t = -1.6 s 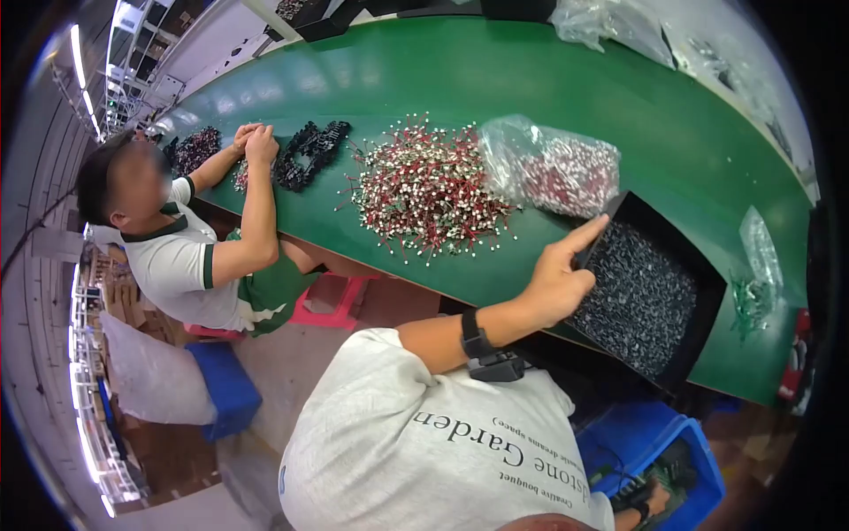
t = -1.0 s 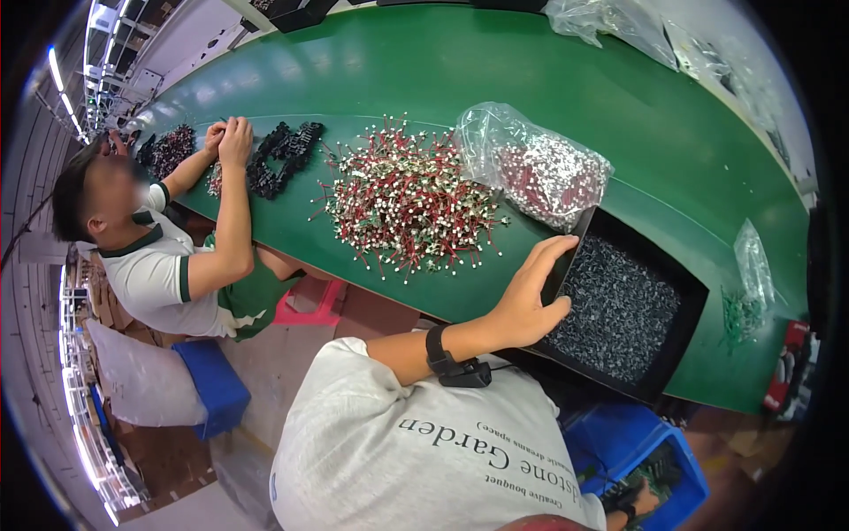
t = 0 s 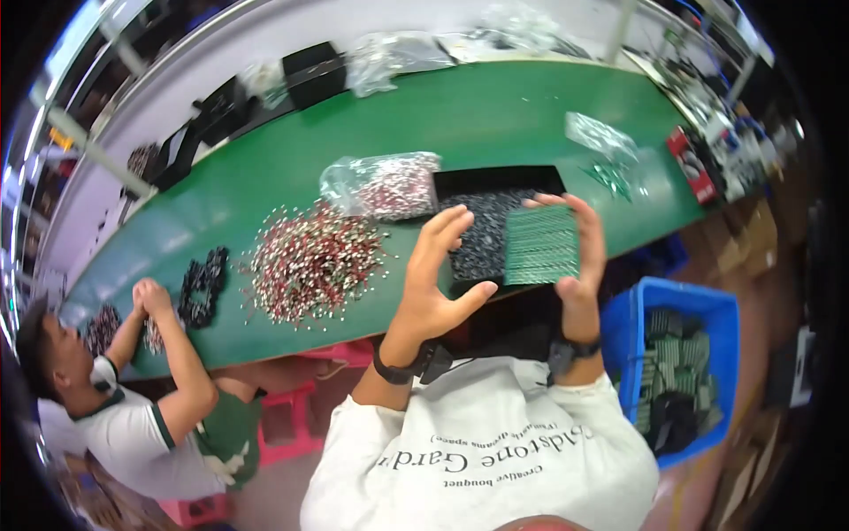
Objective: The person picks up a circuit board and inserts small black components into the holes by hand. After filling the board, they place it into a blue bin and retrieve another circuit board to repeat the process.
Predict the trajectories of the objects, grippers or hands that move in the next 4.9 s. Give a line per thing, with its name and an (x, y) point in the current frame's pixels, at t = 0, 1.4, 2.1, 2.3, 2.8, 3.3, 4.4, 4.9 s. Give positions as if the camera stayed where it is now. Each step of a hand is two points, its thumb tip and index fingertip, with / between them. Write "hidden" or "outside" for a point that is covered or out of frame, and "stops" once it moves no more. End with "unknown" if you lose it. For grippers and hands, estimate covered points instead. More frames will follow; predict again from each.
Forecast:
stack of green circuit boards: (541, 244) (517, 214) (525, 222) (521, 227) (490, 213) (492, 218) (486, 229) (484, 227)
left hand: (490, 286)/(465, 212) (512, 232)/(511, 181) (513, 243)/(522, 200) (511, 250)/(522, 204) (493, 235)/(490, 187) (493, 234)/(494, 192) (477, 229)/(494, 213) (479, 228)/(495, 210)
right hand: (574, 283)/(574, 191) (515, 222)/(517, 183) (531, 219)/(531, 204) (528, 223)/(530, 214) (503, 219)/(508, 197) (504, 225)/(513, 215) (504, 232)/(521, 216) (520, 227)/(524, 215)

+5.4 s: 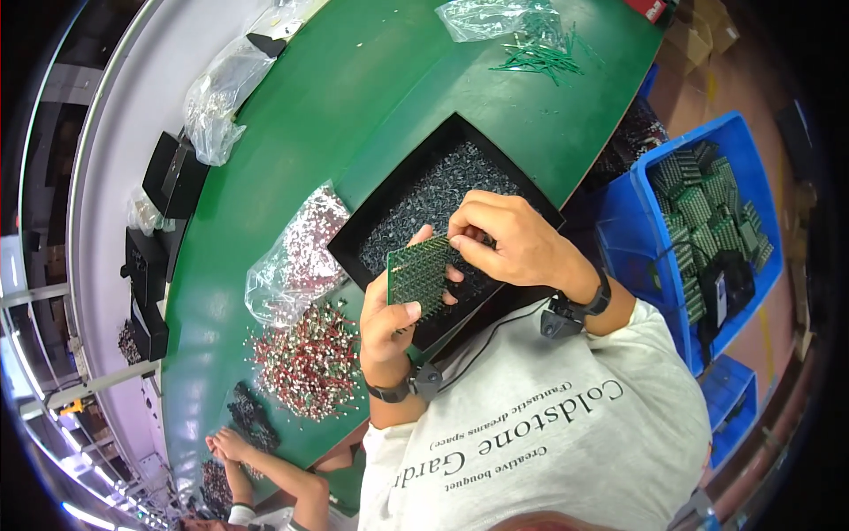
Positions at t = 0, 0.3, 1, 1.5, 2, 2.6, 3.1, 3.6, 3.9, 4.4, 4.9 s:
left hand: (410, 313)/(428, 232) (406, 307)/(420, 228) (401, 302)/(411, 223) (397, 305)/(411, 224) (403, 298)/(404, 220) (401, 298)/(401, 219) (405, 299)/(393, 219) (415, 296)/(403, 218) (414, 298)/(410, 222) (408, 293)/(404, 220) (424, 301)/(421, 231)
right hand: (459, 241)/(462, 235) (460, 240)/(466, 235) (449, 248)/(438, 235) (450, 244)/(450, 241) (437, 247)/(431, 238) (440, 241)/(438, 239) (423, 250)/(415, 242) (423, 247)/(416, 241) (433, 246)/(435, 243) (417, 249)/(412, 235) (419, 257)/(410, 240)

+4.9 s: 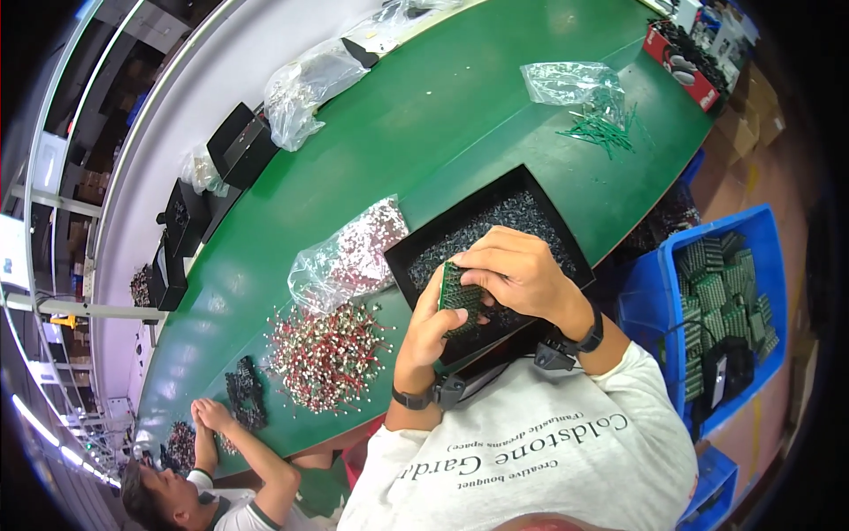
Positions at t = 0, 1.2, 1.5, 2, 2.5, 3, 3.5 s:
right hand: (466, 276)/(465, 259) (480, 268)/(477, 256) (491, 265)/(494, 257) (475, 273)/(472, 257) (479, 274)/(478, 266) (495, 268)/(495, 260) (468, 286)/(459, 272)

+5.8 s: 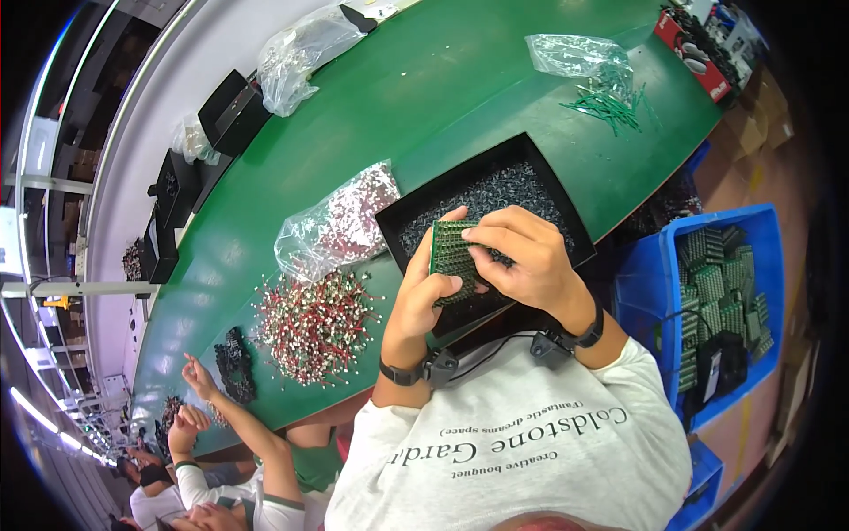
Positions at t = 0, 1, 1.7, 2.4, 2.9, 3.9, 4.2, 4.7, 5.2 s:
stack of green circuit boards: (454, 259) (495, 228) (486, 222) (492, 221) (500, 222) (495, 228) (460, 254) (449, 276) (451, 274)
left hand: (452, 283)/(457, 211) (491, 255)/(498, 213) (487, 249)/(498, 204) (492, 252)/(498, 207) (501, 250)/(503, 204) (498, 261)/(505, 216) (483, 288)/(465, 212) (397, 313)/(467, 221) (384, 314)/(462, 220)
right hand: (475, 247)/(469, 236) (496, 225)/(495, 216) (490, 223)/(490, 215) (502, 222)/(498, 209) (497, 231)/(503, 218) (502, 231)/(501, 219) (482, 247)/(478, 232) (481, 261)/(475, 253) (482, 263)/(476, 251)

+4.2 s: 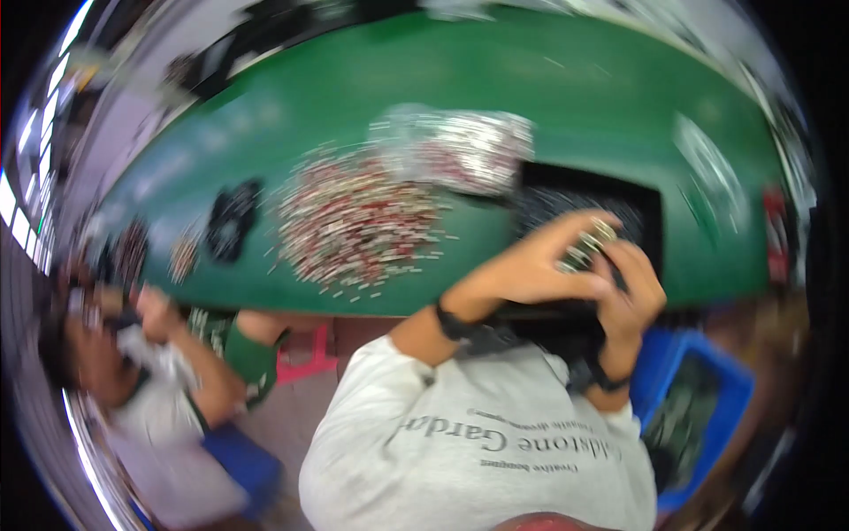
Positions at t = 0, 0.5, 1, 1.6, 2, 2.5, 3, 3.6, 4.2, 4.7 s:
stack of green circuit boards: (586, 252) (587, 266) (587, 265) (586, 259) (579, 253) (584, 257) (586, 250) (599, 252) (605, 241) (612, 246)
left hand: (601, 295)/(615, 223) (574, 273)/(606, 230) (564, 265)/(601, 226) (558, 240)/(593, 215) (560, 207)/(595, 209) (584, 235)/(599, 214) (587, 220)/(601, 206) (606, 246)/(621, 227) (609, 232)/(620, 221) (612, 241)/(620, 242)
right hand: (601, 259)/(611, 246) (604, 271)/(615, 262) (601, 273)/(613, 262) (701, 296)/(642, 241) (600, 266)/(612, 254) (588, 258)/(603, 256) (600, 257)/(612, 244) (604, 259)/(612, 255) (607, 250)/(614, 242) (610, 254)/(617, 249)

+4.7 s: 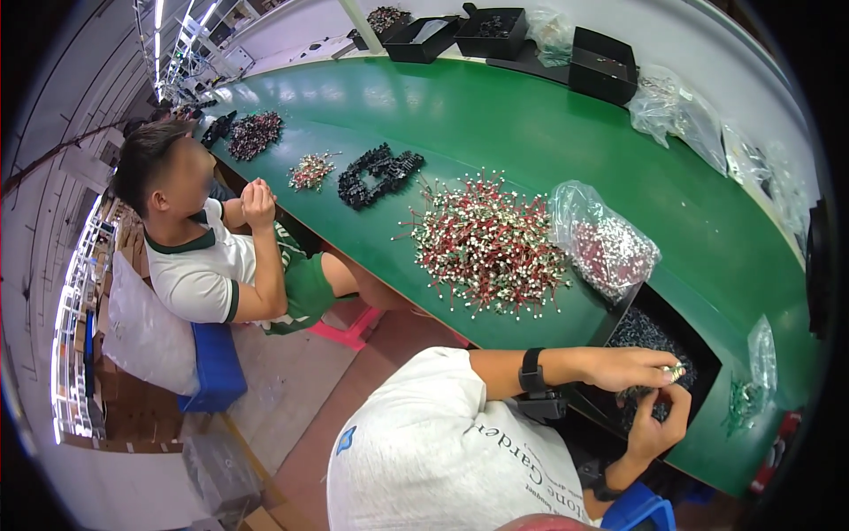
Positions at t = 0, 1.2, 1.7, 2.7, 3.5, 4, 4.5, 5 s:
stack of green circuit boards: (665, 381) (662, 380) (664, 378) (664, 382) (669, 382) (672, 379) (671, 375) (642, 375)
left hand: (669, 375)/(671, 381) (664, 389)/(676, 368) (666, 385)/(676, 365) (665, 388)/(677, 372) (667, 387)/(678, 376) (671, 383)/(682, 372) (669, 381)/(681, 370) (660, 361)/(673, 358)

